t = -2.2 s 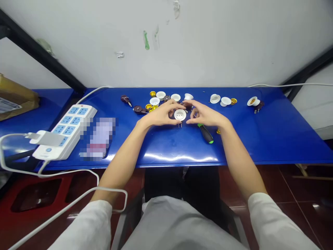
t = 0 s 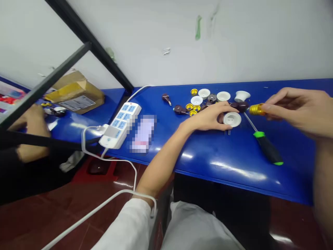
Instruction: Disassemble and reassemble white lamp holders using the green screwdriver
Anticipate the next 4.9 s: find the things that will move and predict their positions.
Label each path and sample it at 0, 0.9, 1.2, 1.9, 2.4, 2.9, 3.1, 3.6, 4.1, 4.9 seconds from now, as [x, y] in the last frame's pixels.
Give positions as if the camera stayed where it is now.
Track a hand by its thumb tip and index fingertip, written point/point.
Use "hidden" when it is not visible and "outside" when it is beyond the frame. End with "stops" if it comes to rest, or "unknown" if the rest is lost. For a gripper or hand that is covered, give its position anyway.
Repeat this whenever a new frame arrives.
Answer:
gold threaded socket shell: [257, 110] [233, 114] stops
left hand: [230, 127]/[240, 116] [231, 123]/[238, 113] [231, 123]/[237, 112] [229, 122]/[236, 110] [232, 122]/[236, 111] [232, 123]/[234, 111] [233, 123]/[236, 111] [231, 122]/[237, 111] [231, 123]/[234, 116] [229, 123]/[231, 116]
right hand: [253, 108]/[263, 110] [235, 113]/[243, 115] [233, 115]/[242, 117] [228, 124]/[226, 110] [226, 122]/[225, 111] [226, 122]/[227, 112] stops

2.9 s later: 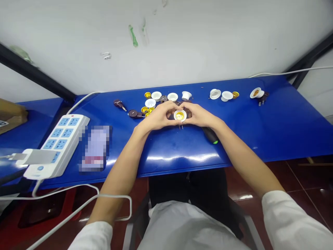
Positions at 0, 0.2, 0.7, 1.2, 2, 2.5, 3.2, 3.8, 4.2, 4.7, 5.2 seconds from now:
left hand: [182, 123]/[182, 112] [182, 123]/[183, 112] [181, 123]/[184, 112] [182, 123]/[183, 117] [181, 123]/[181, 117] [180, 123]/[180, 119] [179, 117]/[179, 108] [183, 122]/[182, 120] [181, 122]/[179, 118] stops

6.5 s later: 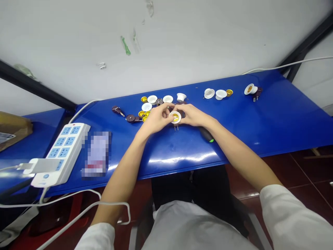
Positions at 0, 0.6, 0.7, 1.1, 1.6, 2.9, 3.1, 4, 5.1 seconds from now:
left hand: [173, 117]/[176, 109] [174, 119]/[176, 109] [174, 118]/[176, 109] [175, 115]/[174, 108] [178, 125]/[176, 121] [176, 124]/[175, 121] [177, 124]/[175, 119] [171, 119]/[176, 109] [170, 118]/[175, 114]

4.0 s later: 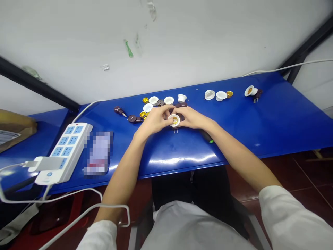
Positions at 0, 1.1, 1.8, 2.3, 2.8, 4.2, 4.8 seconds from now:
left hand: [172, 119]/[176, 110] [171, 118]/[176, 114] [171, 130]/[172, 124] [174, 127]/[173, 128] [171, 126]/[171, 119] [172, 128]/[171, 119] [171, 128]/[170, 115]

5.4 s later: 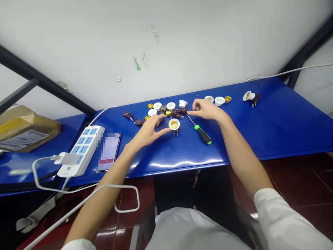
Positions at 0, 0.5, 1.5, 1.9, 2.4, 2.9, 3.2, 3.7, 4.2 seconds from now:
white lamp holder cup: [174, 124] [174, 124] [188, 118] [186, 119] [187, 118] [186, 117] [183, 119] [179, 123] [177, 124]
brown plug base: [176, 131] [175, 131] [184, 123] [182, 123] [181, 123] [178, 125] [178, 127] [178, 130] [176, 131]
gold threaded socket shell: [174, 124] [174, 125] [190, 118] [188, 119] [189, 117] [189, 116] [184, 118] [179, 123] [177, 125]
green and black screwdriver: [200, 132] [205, 131] [216, 118] [214, 120] hidden hidden hidden [209, 120] [209, 120]
left hand: [169, 128]/[167, 117] [166, 122]/[167, 121] [186, 117]/[187, 113] [183, 122]/[180, 116] [182, 122]/[181, 118] [177, 125]/[178, 119] [174, 128]/[176, 120] [174, 129]/[176, 121] [177, 132]/[174, 115]
right hand: [188, 116]/[192, 112] [203, 130]/[206, 125] [209, 121]/[212, 114] [202, 118]/[203, 109] [188, 125]/[183, 117] [188, 124]/[184, 115] [183, 125]/[179, 117] [179, 130]/[173, 122] [177, 132]/[173, 122]

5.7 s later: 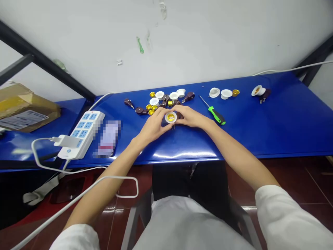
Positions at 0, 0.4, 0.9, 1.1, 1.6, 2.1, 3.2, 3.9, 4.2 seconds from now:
white lamp holder cup: [171, 117] [171, 118] [168, 118] [169, 118] [165, 119] [165, 119] [169, 122] stops
gold threaded socket shell: [171, 117] [171, 118] [168, 119] [169, 119] [165, 119] [165, 119] [169, 122] stops
left hand: [172, 123]/[172, 113] [172, 123]/[171, 114] [169, 124]/[172, 112] [169, 125]/[172, 112] [167, 124]/[168, 113] [166, 125]/[169, 114] [170, 129]/[169, 118] [170, 129]/[170, 118] [170, 129]/[169, 125]
right hand: [172, 123]/[168, 116] [171, 123]/[168, 117] [170, 128]/[165, 116] [170, 127]/[166, 116] [169, 127]/[164, 115] [171, 123]/[164, 116] [169, 127]/[169, 121] stops

